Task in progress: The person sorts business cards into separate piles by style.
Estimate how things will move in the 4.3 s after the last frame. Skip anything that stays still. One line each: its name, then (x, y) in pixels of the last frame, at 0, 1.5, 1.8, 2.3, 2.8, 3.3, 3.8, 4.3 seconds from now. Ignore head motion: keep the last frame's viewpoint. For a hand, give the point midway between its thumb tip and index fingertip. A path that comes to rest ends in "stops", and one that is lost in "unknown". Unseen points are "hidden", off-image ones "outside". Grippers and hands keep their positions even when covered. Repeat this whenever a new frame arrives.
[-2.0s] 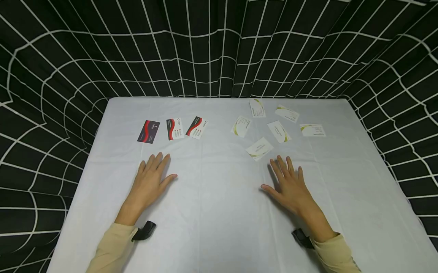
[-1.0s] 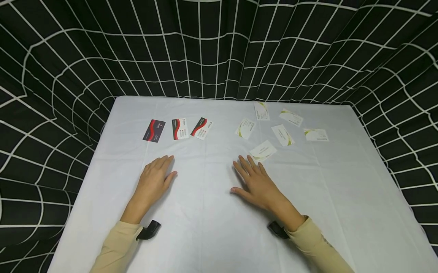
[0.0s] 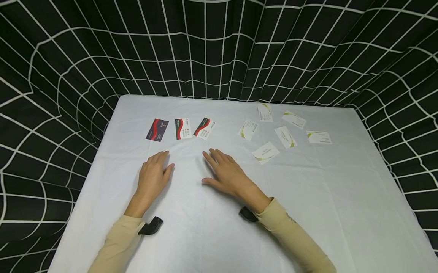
left hand: (174, 159) (160, 147) (159, 142) (158, 139) (158, 137) (160, 137) (153, 129) (156, 129)
right hand: (207, 167) (173, 146) (169, 139) (162, 131) (161, 128) (162, 129) (160, 120) (162, 124)

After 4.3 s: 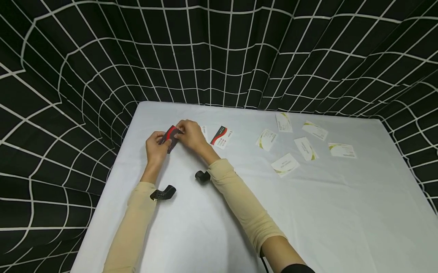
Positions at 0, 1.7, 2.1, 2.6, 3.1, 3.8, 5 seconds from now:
dark business card with red stripe: (170, 138) (207, 168) (210, 172) stops
right hand: (180, 132) (219, 165) (222, 169) (223, 169) (222, 168) (210, 157) (200, 134)

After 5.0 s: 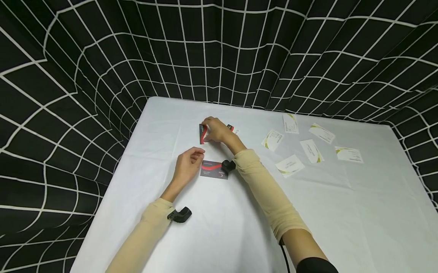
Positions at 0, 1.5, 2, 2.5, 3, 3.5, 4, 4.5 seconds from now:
white business card with red and black wave: (205, 133) (206, 134) (210, 144) (215, 158) (217, 168) stops
left hand: (208, 154) (206, 140) (208, 142) (211, 152) (214, 160) stops
right hand: (208, 132) (211, 127) (219, 139) (225, 154) (227, 164) (227, 166) (227, 170) (228, 170)

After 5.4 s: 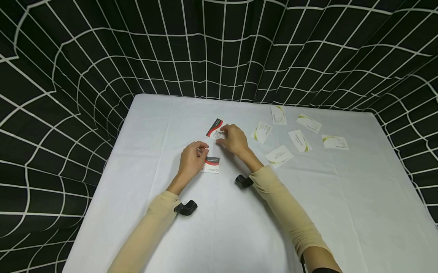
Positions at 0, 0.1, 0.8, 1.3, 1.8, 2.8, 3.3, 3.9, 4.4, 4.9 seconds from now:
white business card with red and black wave: (217, 129) (217, 129) (217, 128) (216, 130) (217, 133) (209, 154) (208, 160) (208, 162) (212, 162) (210, 164)
left hand: (212, 149) (213, 148) (217, 146) (210, 136) (213, 136) (210, 149) (207, 156) (207, 158) (209, 161) (217, 159)
right hand: (223, 136) (222, 133) (224, 130) (226, 126) (227, 128) (223, 155) (222, 163) (221, 164) (223, 165) (229, 161)

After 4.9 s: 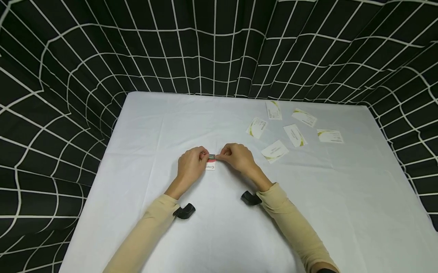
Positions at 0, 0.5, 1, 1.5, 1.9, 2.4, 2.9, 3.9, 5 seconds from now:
white business card with yellow-green curves: (274, 152) (273, 150) (271, 149) (268, 154) (254, 152) (238, 161) stops
left hand: (212, 156) (246, 167) (262, 163) (267, 159) (255, 152) (240, 156) (235, 159) (234, 160) (243, 156)
right hand: (224, 157) (268, 147) (280, 147) (277, 145) (267, 145) (250, 154) (247, 158) (247, 158) (260, 124)

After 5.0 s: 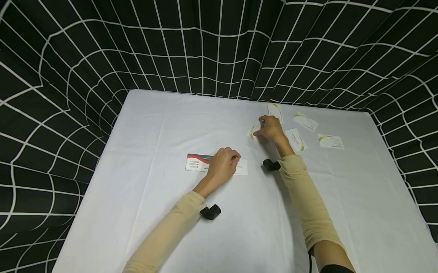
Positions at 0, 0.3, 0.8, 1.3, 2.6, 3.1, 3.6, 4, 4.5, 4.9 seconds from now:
white business card with yellow-green curves: (256, 131) (256, 132) (256, 133) (251, 135) (236, 163) (237, 165) (238, 166) (238, 166) (242, 167) (242, 167)
left hand: (244, 159) (246, 154) (251, 143) (250, 139) (238, 159) (239, 161) (239, 163) (238, 162) (239, 156) (243, 154)
right hand: (262, 127) (262, 129) (265, 128) (259, 130) (250, 162) (251, 165) (252, 165) (252, 165) (276, 146) (302, 142)

